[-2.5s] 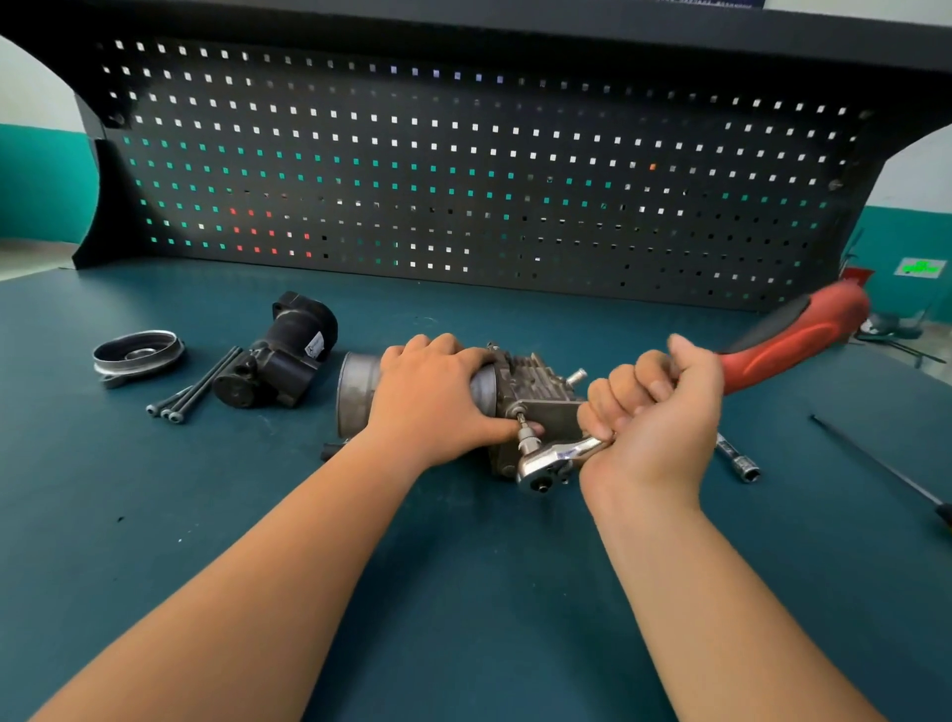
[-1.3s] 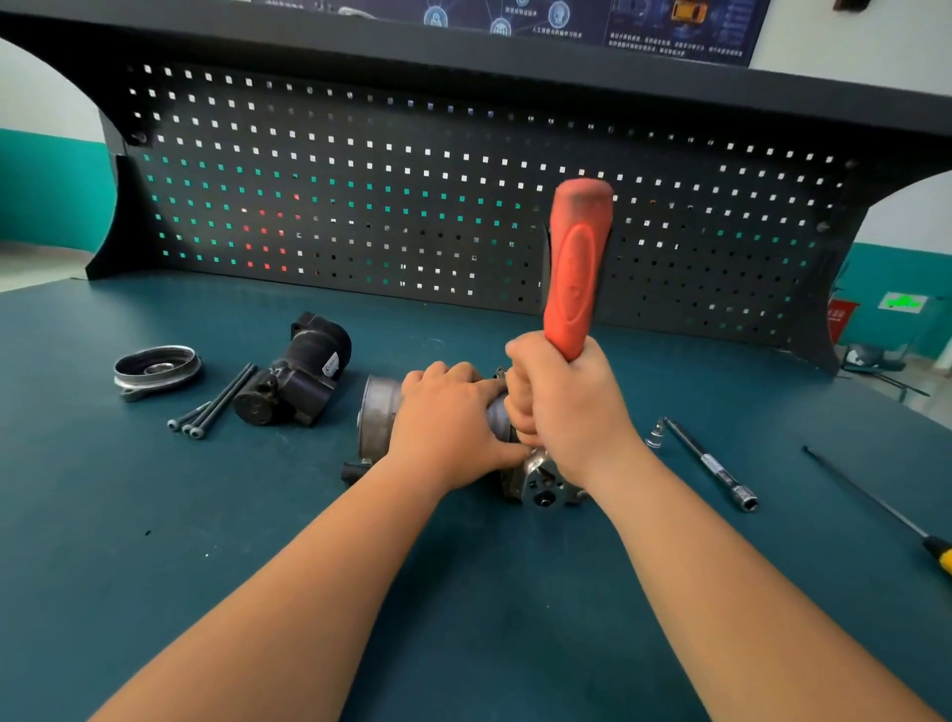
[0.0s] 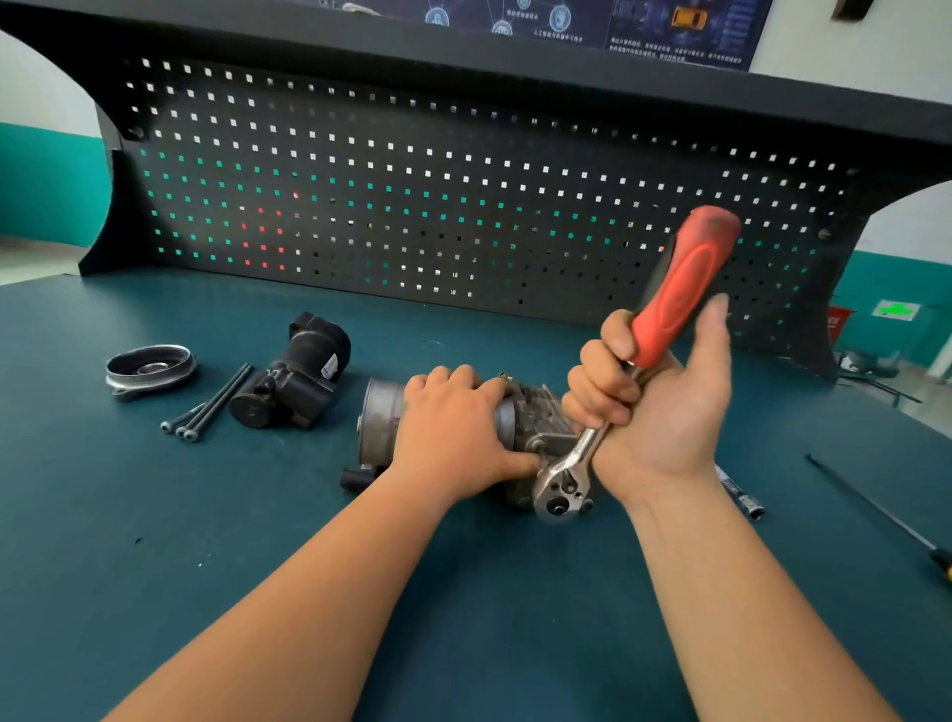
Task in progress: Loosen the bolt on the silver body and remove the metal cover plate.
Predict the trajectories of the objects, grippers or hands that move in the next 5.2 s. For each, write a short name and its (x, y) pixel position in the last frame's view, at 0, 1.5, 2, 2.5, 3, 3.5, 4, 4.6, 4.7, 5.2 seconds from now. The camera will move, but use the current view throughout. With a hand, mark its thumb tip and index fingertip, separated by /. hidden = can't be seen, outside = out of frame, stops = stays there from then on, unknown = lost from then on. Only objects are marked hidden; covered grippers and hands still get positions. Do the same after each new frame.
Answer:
ratchet wrench with red handle: (637, 365) (689, 412) (694, 464) (687, 424) (607, 341) (685, 432) (657, 381) (598, 370) (658, 399) (642, 381)
left hand: (545, 454)/(511, 385) (557, 454)/(503, 385) (546, 455)/(503, 387) (545, 454)/(509, 381) (542, 468)/(509, 389) (535, 462)/(532, 387) (557, 452)/(545, 490) (538, 478)/(555, 492) (547, 464)/(556, 487) (538, 450)/(521, 488)
right hand: (711, 295)/(629, 360) (750, 371)/(687, 369) (764, 423)/(715, 436) (761, 366)/(699, 408) (610, 266)/(599, 337) (746, 376)/(698, 409) (685, 334)/(664, 337) (587, 360)/(531, 377) (660, 374)/(591, 398) (649, 370)/(593, 398)

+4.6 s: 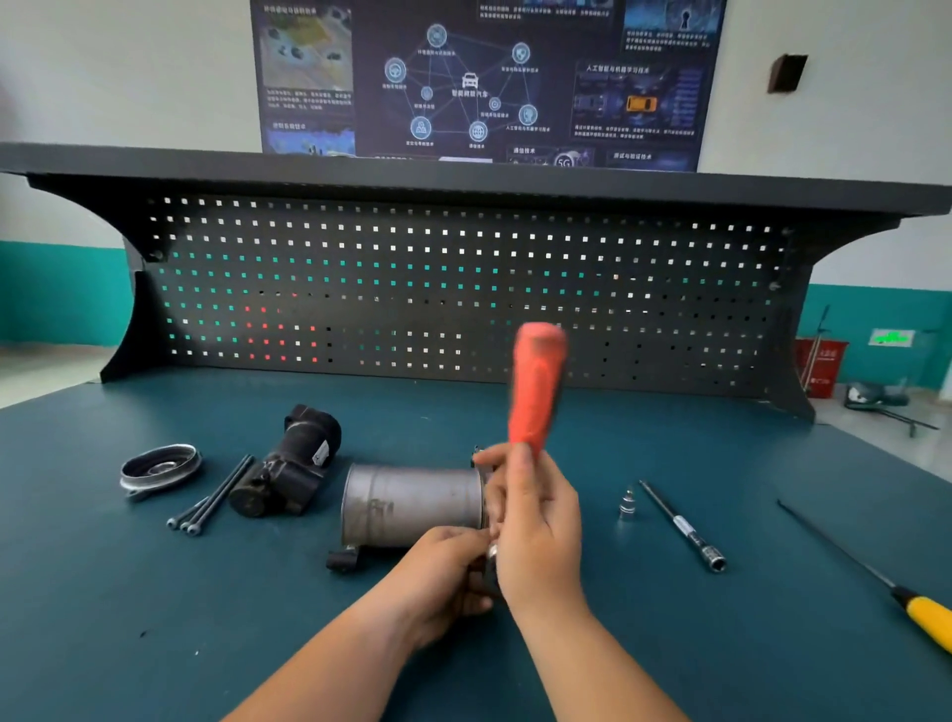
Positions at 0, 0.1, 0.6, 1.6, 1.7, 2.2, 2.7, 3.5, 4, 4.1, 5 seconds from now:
ratchet wrench with red handle: (524, 450) (581, 468) (566, 454) (596, 435) (605, 436) (641, 476) (551, 449) (502, 477) (642, 499) (643, 474) (640, 471)
silver cylindrical compressor body: (443, 506) (443, 506) (444, 509) (469, 513) stops
left hand: (504, 546)/(519, 558) (510, 532)/(518, 554) (500, 520)/(486, 558) (559, 518)/(563, 557) (574, 517)/(567, 554) (574, 510)/(567, 561) (555, 538)/(547, 567) (558, 527)/(560, 551) (568, 518)/(545, 550) (568, 517)/(546, 552) (567, 515)/(559, 555)
right hand: (510, 443)/(473, 459) (579, 448)/(529, 471) (567, 445)/(531, 472) (592, 412)/(571, 466) (611, 418)/(587, 452) (664, 445)/(629, 456) (545, 452)/(519, 439) (500, 478)/(482, 455) (661, 473)/(626, 475) (657, 453)/(623, 461) (655, 447)/(617, 466)

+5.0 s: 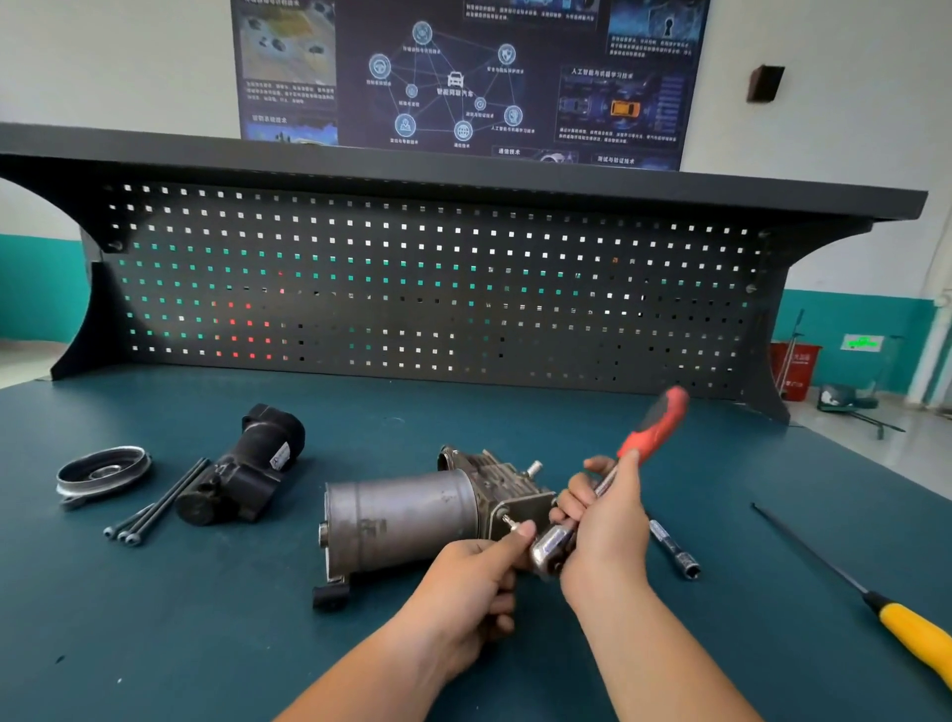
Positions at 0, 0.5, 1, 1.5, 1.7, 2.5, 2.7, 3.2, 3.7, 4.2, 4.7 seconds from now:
ratchet wrench with red handle: (611, 475) (524, 447) (591, 440) (615, 478) (613, 481) (613, 495) (612, 464) (459, 479) (614, 494) (494, 461) (611, 470)
left hand: (534, 522)/(523, 565) (524, 545)/(518, 572) (536, 529)/(516, 567) (537, 524)/(516, 569) (536, 523)/(516, 570) (536, 519)/(515, 564) (540, 522)/(522, 572) (517, 550)/(516, 557) (537, 524)/(516, 558) (514, 561)/(507, 566) (535, 525)/(520, 564)
right hand: (627, 450)/(587, 469) (505, 460)/(484, 490) (588, 425)/(556, 464) (629, 438)/(587, 475) (639, 445)/(592, 476) (636, 461)/(596, 488) (624, 440)/(586, 471) (454, 491)/(468, 514) (638, 465)/(593, 485) (478, 470)/(475, 502) (625, 439)/(583, 471)

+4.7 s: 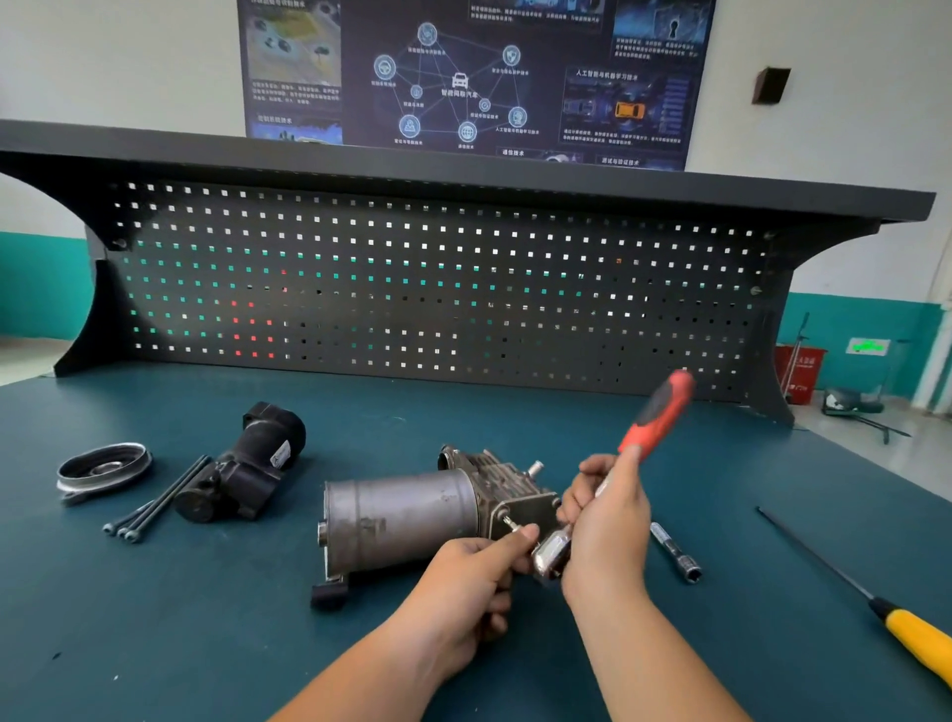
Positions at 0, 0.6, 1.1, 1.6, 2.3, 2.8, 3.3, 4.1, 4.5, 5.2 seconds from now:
ratchet wrench with red handle: (614, 470) (600, 451) (590, 439) (588, 448) (534, 454) (626, 476) (564, 445) (622, 486) (509, 467) (625, 471)
left hand: (537, 525)/(522, 564) (534, 527)/(515, 583) (537, 525)/(518, 570) (533, 531)/(524, 581) (532, 543)/(511, 566) (537, 526)/(523, 582) (539, 534)/(527, 579) (546, 528)/(521, 563) (523, 559)/(523, 568) (540, 520)/(518, 564)
right hand: (630, 440)/(587, 471) (602, 422)/(561, 463) (585, 420)/(554, 462) (557, 429)/(538, 475) (500, 456)/(499, 489) (603, 446)/(584, 475) (526, 440)/(521, 471) (607, 456)/(586, 475) (482, 474)/(476, 495) (610, 442)/(588, 468)

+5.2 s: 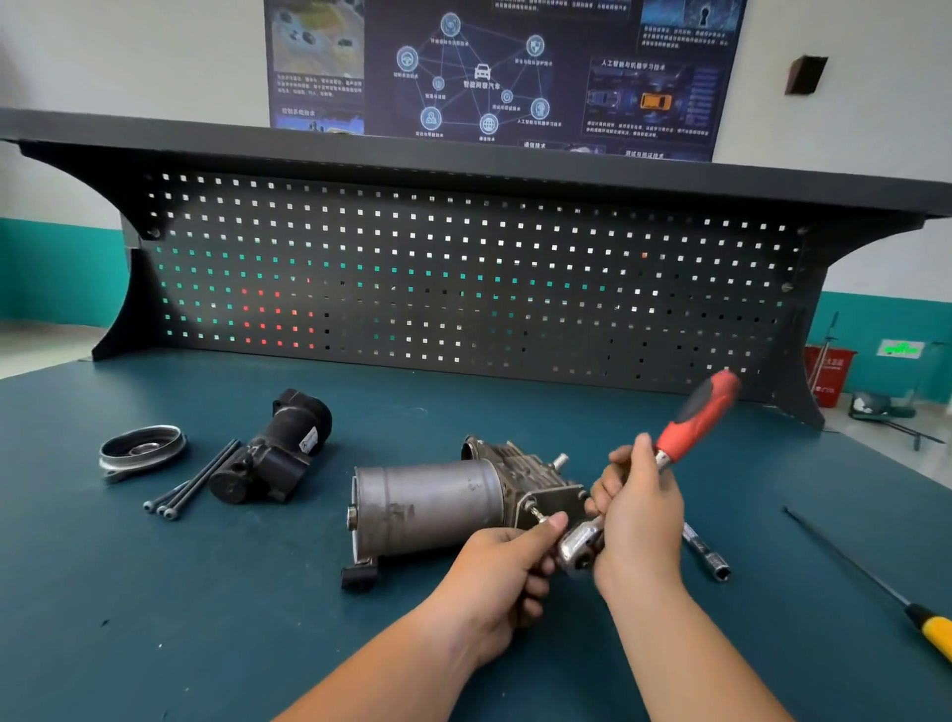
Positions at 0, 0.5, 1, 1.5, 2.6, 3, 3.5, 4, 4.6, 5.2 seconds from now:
ratchet wrench with red handle: (653, 466) (523, 464) (651, 483) (550, 455) (480, 494) (645, 505) (542, 460) (646, 492) (550, 453) (599, 436)
left hand: (565, 512)/(545, 555) (547, 548)/(551, 556) (569, 515)/(551, 557) (551, 545)/(542, 556) (530, 527)/(544, 521) (567, 512)/(554, 551) (551, 555)/(547, 558) (571, 516)/(560, 555) (549, 539)/(546, 554) (573, 524)/(559, 565)
right hand: (638, 437)/(615, 462) (497, 476)/(495, 500) (642, 455)/(618, 474) (522, 460)/(514, 488) (468, 493)/(471, 507) (637, 467)/(621, 481) (520, 459)/(512, 488) (632, 466)/(617, 476) (518, 461)/(512, 489) (561, 424)/(558, 464)

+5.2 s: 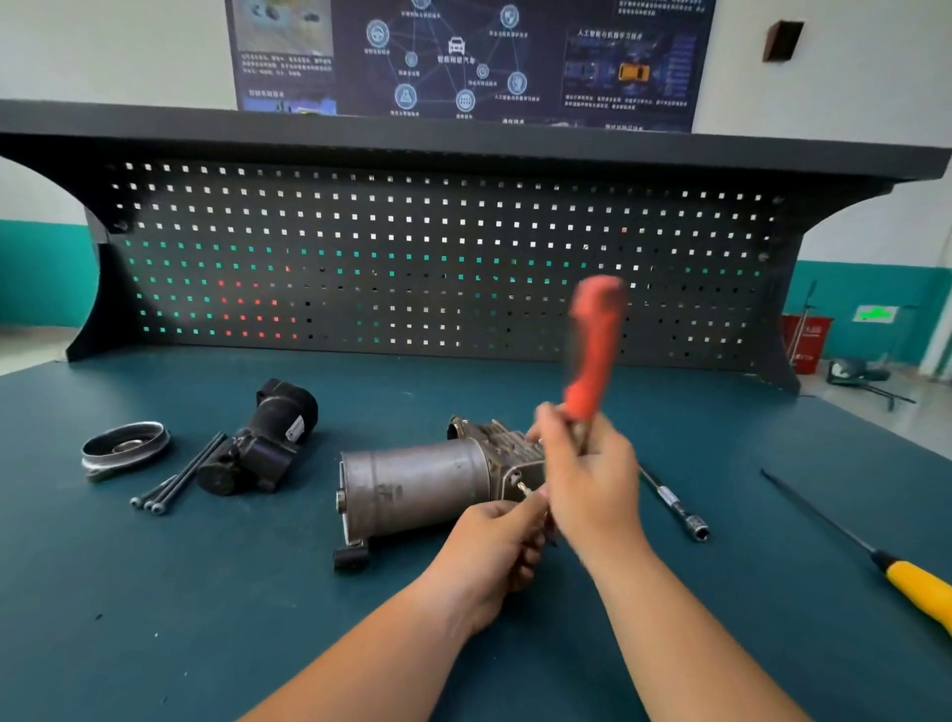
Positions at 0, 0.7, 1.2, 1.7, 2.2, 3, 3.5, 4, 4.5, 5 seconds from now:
ratchet wrench with red handle: (579, 408) (632, 470) (493, 449) (630, 454) (493, 448) (615, 412) (619, 415) (599, 412) (629, 420) (606, 403)
left hand: (558, 494)/(545, 533) (556, 484)/(538, 528) (530, 512)/(537, 520) (553, 491)/(545, 528) (538, 511)/(544, 513) (548, 484)/(534, 536) (545, 497)/(540, 537) (548, 493)/(535, 536) (546, 486)/(533, 534) (546, 485)/(538, 517)
right hand: (542, 397)/(540, 437) (624, 434)/(602, 451) (471, 449)/(489, 477) (626, 415)/(602, 446) (476, 449)/(494, 469) (591, 387)/(587, 440) (591, 391)/(584, 441) (575, 391)/(569, 441) (604, 394)/(597, 441) (617, 373)/(566, 399)

